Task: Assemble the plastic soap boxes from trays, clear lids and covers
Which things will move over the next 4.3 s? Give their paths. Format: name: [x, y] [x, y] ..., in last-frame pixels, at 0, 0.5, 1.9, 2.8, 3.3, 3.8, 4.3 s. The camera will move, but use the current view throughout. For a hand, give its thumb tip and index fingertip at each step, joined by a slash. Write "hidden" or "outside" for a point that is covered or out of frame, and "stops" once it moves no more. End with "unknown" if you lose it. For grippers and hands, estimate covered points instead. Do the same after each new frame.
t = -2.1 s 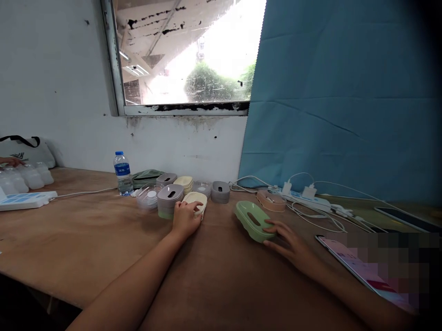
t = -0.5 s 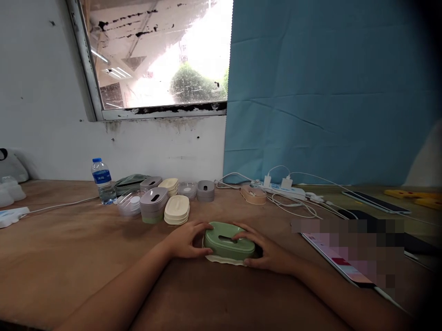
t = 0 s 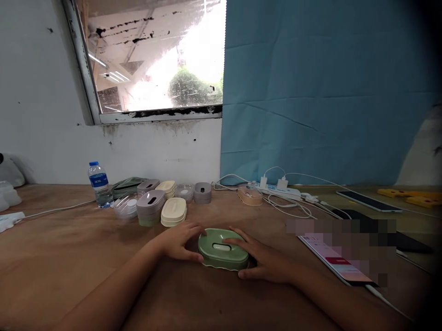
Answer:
clear lid with sticker: [184, 192] [188, 191] [209, 202] [223, 238] [222, 242] [223, 241] [223, 235]
left hand: [203, 259]/[209, 233] [184, 195]/[190, 186] [205, 228]/[189, 223] [199, 225]/[198, 226] [208, 239]/[202, 229] [209, 239]/[204, 229] [206, 235]/[205, 230]
right hand: [243, 279]/[226, 241] [245, 279]/[228, 239] [224, 232]/[225, 207] [241, 263]/[229, 225] [240, 268]/[226, 229] [239, 268]/[228, 228] [236, 259]/[231, 224]

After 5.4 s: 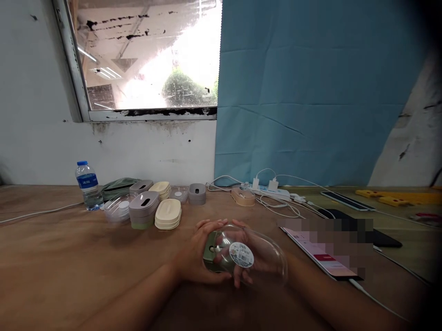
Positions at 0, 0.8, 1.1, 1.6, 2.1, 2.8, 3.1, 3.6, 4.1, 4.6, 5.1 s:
green slotted soap tray: [220, 252] [219, 251] [220, 252] [220, 252] [220, 252] [218, 252] [220, 219] [242, 189] [240, 187] [244, 189] [244, 189]
clear lid with sticker: [245, 254] [217, 235] [219, 242] [219, 242] [219, 243] [217, 242] [220, 213] [243, 185] stops
gray slotted soap tray: [197, 189] [197, 189] [197, 189] [197, 189] [197, 189] [197, 189] [197, 189] [197, 189] [197, 189] [195, 189] [213, 196]
left hand: [230, 279]/[227, 227] [208, 254]/[198, 227] [210, 259]/[198, 237] [212, 259]/[201, 238] [210, 262]/[197, 240] [208, 251]/[197, 238] [182, 213]/[179, 218] [176, 216]/[175, 220] [178, 216]/[176, 216] [176, 222]/[178, 215] [173, 215]/[175, 212]
right hand: [231, 221]/[218, 243] [243, 262]/[231, 221] [241, 278]/[224, 235] [251, 286]/[227, 233] [248, 285]/[227, 235] [241, 280]/[228, 238] [227, 236]/[231, 213] [240, 192]/[250, 183] [235, 190]/[251, 176] [195, 197]/[195, 191] [218, 206]/[219, 204]

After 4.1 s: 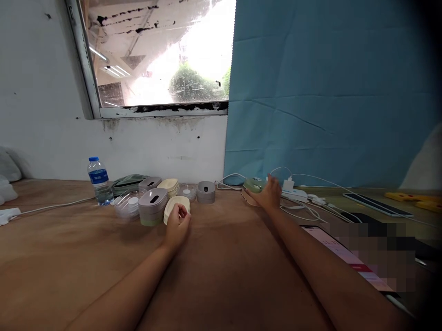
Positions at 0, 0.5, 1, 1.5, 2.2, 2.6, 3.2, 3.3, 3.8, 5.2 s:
gray slotted soap tray: [206, 188] [205, 187] [226, 194] [250, 201] [224, 241] [229, 244] [231, 247] [230, 249] [229, 250] [228, 253]
cream soap box base: [177, 207] [177, 206] [177, 206] [234, 242] [230, 262] [230, 262] [233, 268] [233, 269] [231, 271] [229, 275]
left hand: [188, 214]/[186, 214] [186, 220]/[188, 213] [183, 213]/[185, 210] [215, 246]/[210, 244] [204, 246]/[208, 220] [210, 248]/[210, 236] [218, 259]/[213, 247] [217, 261]/[212, 247] [208, 264]/[211, 248] [211, 268]/[212, 254]
right hand: [248, 189]/[266, 174] [204, 195]/[204, 189] [230, 206]/[230, 204] [262, 222]/[259, 215] [252, 247]/[256, 243] [247, 278]/[235, 241] [253, 281]/[236, 243] [254, 288]/[235, 243] [256, 285]/[234, 247] [250, 288]/[231, 244]

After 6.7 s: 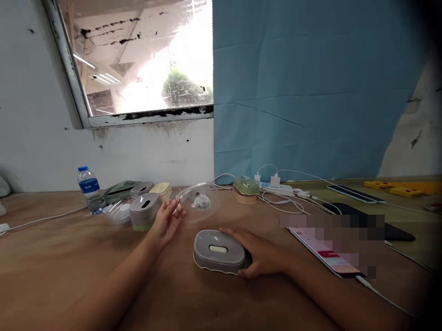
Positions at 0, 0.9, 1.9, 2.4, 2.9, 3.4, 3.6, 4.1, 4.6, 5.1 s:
gray slotted soap tray: [219, 251] [216, 252] [216, 251] [216, 252] [217, 252] [217, 252] [217, 252] [218, 250] [224, 220] [223, 196]
clear lid with sticker: [198, 201] [211, 222] [217, 241] [218, 240] [217, 241] [218, 242] [218, 242] [219, 241] [224, 213] [224, 192]
left hand: [175, 201]/[171, 204] [184, 217]/[180, 217] [195, 224]/[190, 228] [196, 224]/[192, 231] [198, 230]/[194, 232] [198, 231]/[195, 232] [198, 233]/[195, 232] [196, 234]/[194, 231] [185, 223]/[182, 222] [185, 223]/[182, 221]
right hand: [244, 277]/[222, 230] [233, 247]/[234, 247] [235, 266]/[226, 234] [236, 264]/[226, 233] [236, 265]/[227, 235] [238, 268]/[229, 238] [239, 270]/[229, 238] [241, 273]/[230, 235] [230, 235]/[234, 214] [220, 204]/[228, 194]

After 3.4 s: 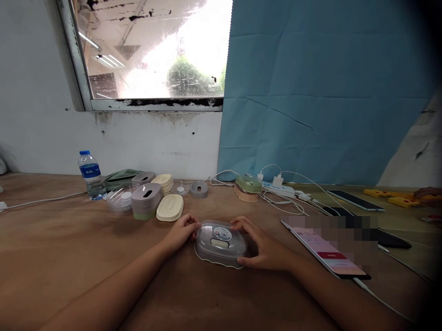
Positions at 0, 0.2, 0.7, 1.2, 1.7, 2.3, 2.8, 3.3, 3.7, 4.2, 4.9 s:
gray slotted soap tray: [220, 246] [220, 246] [221, 244] [227, 215] [226, 192] stops
clear lid with sticker: [221, 236] [221, 236] [222, 235] [227, 208] [227, 188] stops
left hand: [202, 224]/[198, 225] [202, 226]/[198, 225] [199, 227]/[197, 224] [189, 215]/[186, 214] [188, 215]/[186, 213] [183, 213]/[183, 212] [181, 213]/[182, 212] [182, 215]/[183, 214] [182, 215]/[183, 214] [181, 215]/[183, 214] [177, 214]/[175, 210]
right hand: [241, 262]/[233, 233] [242, 264]/[233, 233] [243, 267]/[233, 230] [232, 230]/[238, 210] [222, 200]/[232, 190] [221, 201]/[224, 197] [221, 200]/[223, 196] [243, 188]/[253, 183] [250, 189]/[260, 180] [250, 189]/[254, 182] [190, 206]/[193, 190]

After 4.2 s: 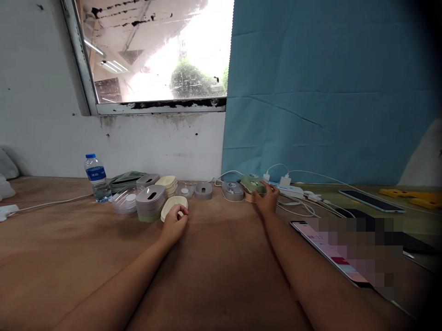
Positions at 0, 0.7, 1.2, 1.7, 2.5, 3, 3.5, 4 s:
gray slotted soap tray: [203, 190] [203, 190] [203, 188] [227, 191] [233, 227] [230, 237] [231, 242] [231, 244]
cream soap box base: [173, 207] [173, 207] [174, 206] [186, 204] [231, 259] [231, 259] [231, 259] [231, 264]
left hand: [186, 217]/[187, 216] [182, 217]/[180, 212] [180, 218]/[182, 216] [192, 219]/[193, 221] [199, 233]/[201, 227] [208, 244]/[208, 216] [211, 254]/[209, 219] [209, 258]/[210, 226]
right hand: [256, 190]/[260, 182] [194, 208]/[197, 192] [201, 194]/[203, 190] [229, 209]/[229, 203] [254, 249]/[248, 235] [251, 255]/[244, 240] [251, 254]/[241, 237] [248, 266]/[235, 231]

